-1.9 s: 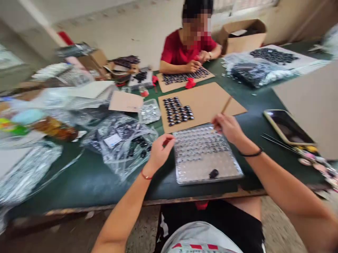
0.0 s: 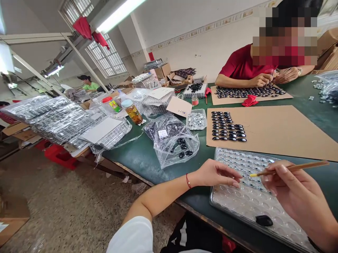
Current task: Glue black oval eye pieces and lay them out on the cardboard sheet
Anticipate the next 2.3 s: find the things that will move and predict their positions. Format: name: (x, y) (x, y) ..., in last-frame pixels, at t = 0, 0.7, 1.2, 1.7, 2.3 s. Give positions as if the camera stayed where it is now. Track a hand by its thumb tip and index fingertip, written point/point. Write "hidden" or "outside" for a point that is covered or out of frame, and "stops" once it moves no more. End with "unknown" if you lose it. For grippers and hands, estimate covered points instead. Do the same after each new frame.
wooden stick with yellow tip: (289, 169) (299, 154) (303, 153) (307, 167) (286, 182)
black oval eye piece: (264, 221) (264, 221) (259, 212) (248, 191) (238, 170)
left hand: (241, 188)/(243, 179) (244, 163)/(246, 161) (265, 214)/(259, 208) unknown
right hand: (276, 168)/(270, 171) (290, 150)/(279, 155) (294, 147)/(282, 154) (289, 161)/(276, 165) (265, 174)/(261, 179)

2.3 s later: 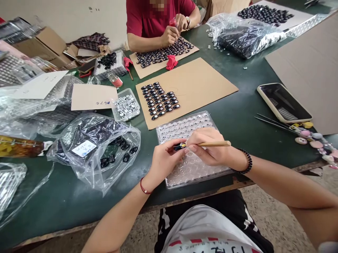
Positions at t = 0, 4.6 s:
left hand: (188, 149)/(187, 142) (128, 147)/(124, 149)

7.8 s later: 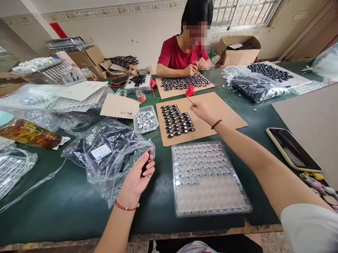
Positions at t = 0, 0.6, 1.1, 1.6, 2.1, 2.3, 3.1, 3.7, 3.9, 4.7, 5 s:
wooden stick with yellow tip: (192, 103) (209, 167) (216, 171) (231, 165) (262, 169) (273, 164) (228, 180) (229, 181) (215, 182) (257, 155) (247, 169)
black oval eye piece: (148, 155) (175, 157) (186, 171) (177, 160) (179, 156) (145, 123) (194, 169) (195, 169) (194, 174) (197, 173) (197, 173)
black oval eye piece: (143, 171) hidden hidden hidden hidden hidden (183, 171) (184, 173) (184, 174) (185, 178) (186, 178)
left hand: (148, 156)/(151, 150) (185, 153)/(182, 151) (197, 167)/(197, 164) (190, 160)/(189, 160) (191, 157)/(189, 152) (155, 124)/(153, 120) (201, 174)/(199, 166) (202, 175)/(200, 166) (202, 177)/(202, 170) (202, 176)/(199, 176) (202, 177)/(201, 177)
right hand: (191, 107)/(190, 110) (201, 172)/(205, 178) (205, 174)/(205, 174) (213, 168)/(212, 169) (244, 167)/(232, 168) (255, 160)/(243, 161) (213, 178)/(211, 178) (210, 179)/(210, 180) (203, 179)/(206, 181) (245, 160)/(229, 169) (231, 173)/(222, 176)

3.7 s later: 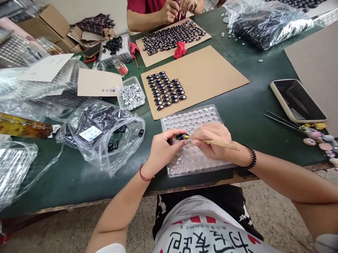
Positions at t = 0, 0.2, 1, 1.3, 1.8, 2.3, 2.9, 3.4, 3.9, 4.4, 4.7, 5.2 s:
wooden stick with yellow tip: (213, 142) (199, 145) (242, 106) (229, 125) (241, 129) (219, 142) (215, 147) (203, 165) (197, 120) (182, 66) (172, 69) (169, 74)
black oval eye piece: (181, 136) (179, 141) (180, 139) (181, 139) (177, 132) (181, 136) (181, 136) (180, 136) (182, 136) (174, 81) (171, 75) (170, 77)
black oval eye piece: (170, 141) (170, 142) (169, 145) (169, 145) (165, 142) (170, 143) (171, 144) (171, 142) (171, 142) (156, 142) (142, 135) (143, 132)
left hand: (188, 141)/(187, 133) (188, 142)/(188, 137) (186, 142)/(183, 142) (186, 143)/(185, 143) (181, 136)/(181, 128) (187, 139)/(186, 131) (187, 140)/(187, 131) (184, 135)/(187, 132) (185, 136)/(187, 131) (161, 125)/(163, 118) (148, 122)/(148, 119) (151, 120)/(152, 120)
right hand: (192, 143)/(194, 144) (187, 144)/(191, 146) (227, 114)/(211, 129) (209, 132)/(203, 137) (217, 131)/(203, 132) (198, 145)/(195, 142) (194, 148)/(194, 145) (186, 156)/(191, 151) (190, 128)/(189, 130) (177, 82)/(176, 81) (172, 74)/(171, 75) (169, 74)/(171, 77)

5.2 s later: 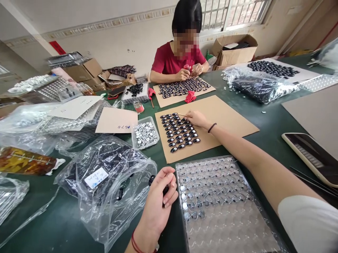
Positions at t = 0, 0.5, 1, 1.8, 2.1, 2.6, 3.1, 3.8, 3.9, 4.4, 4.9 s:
wooden stick with yellow tip: (184, 116) (211, 117) (213, 123) (225, 212) (229, 210) (237, 223) (254, 205) (261, 211) (253, 200) (263, 209) (238, 218)
black oval eye piece: (165, 190) (160, 183) (161, 185) (175, 204) (179, 204) (194, 205) (191, 203) (190, 202) (190, 202) (190, 202) hidden
left hand: (173, 174)/(174, 173) (167, 168)/(167, 162) (168, 172)/(165, 167) (178, 186)/(183, 187) (187, 187)/(186, 184) (209, 200)/(202, 209) (205, 196)/(204, 207) (209, 203)/(201, 214) (209, 204)/(202, 212) (201, 195)/(201, 203) (203, 198)/(201, 188)
right hand: (185, 117)/(185, 118) (216, 120)/(213, 118) (215, 125)/(215, 123) (216, 223)/(216, 222) (219, 221)/(218, 221) (231, 221)/(228, 223) (235, 208)/(231, 212) (247, 206)/(239, 212) (243, 198)/(236, 207) (243, 207)/(234, 210) (221, 217)/(218, 214)

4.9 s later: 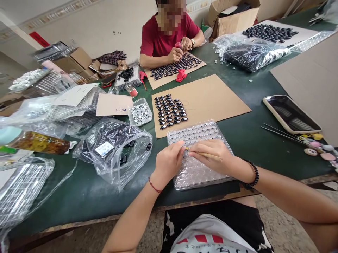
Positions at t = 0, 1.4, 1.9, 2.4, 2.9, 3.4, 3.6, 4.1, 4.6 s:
wooden stick with yellow tip: (204, 155) (220, 148) (218, 144) (220, 143) (221, 147) (220, 147) (217, 152) (208, 153) (200, 156)
black oval eye piece: hidden (176, 156) (148, 145) (155, 157) (166, 137) (177, 152) (183, 151) stops
left hand: (183, 149)/(184, 145) (188, 154)/(190, 146) (147, 127)/(151, 129) (165, 138)/(167, 133) (169, 136)/(171, 133) (191, 152)/(190, 153) (192, 154)/(189, 151) (192, 155)/(191, 149) (190, 152)/(190, 149)
right hand: (192, 155)/(192, 155) (200, 150)/(200, 152) (207, 142)/(205, 146) (204, 144)/(203, 149) (204, 148)/(203, 153) (201, 148)/(199, 148) (201, 153)/(197, 154) (198, 154)/(194, 156) (195, 158)/(192, 159)

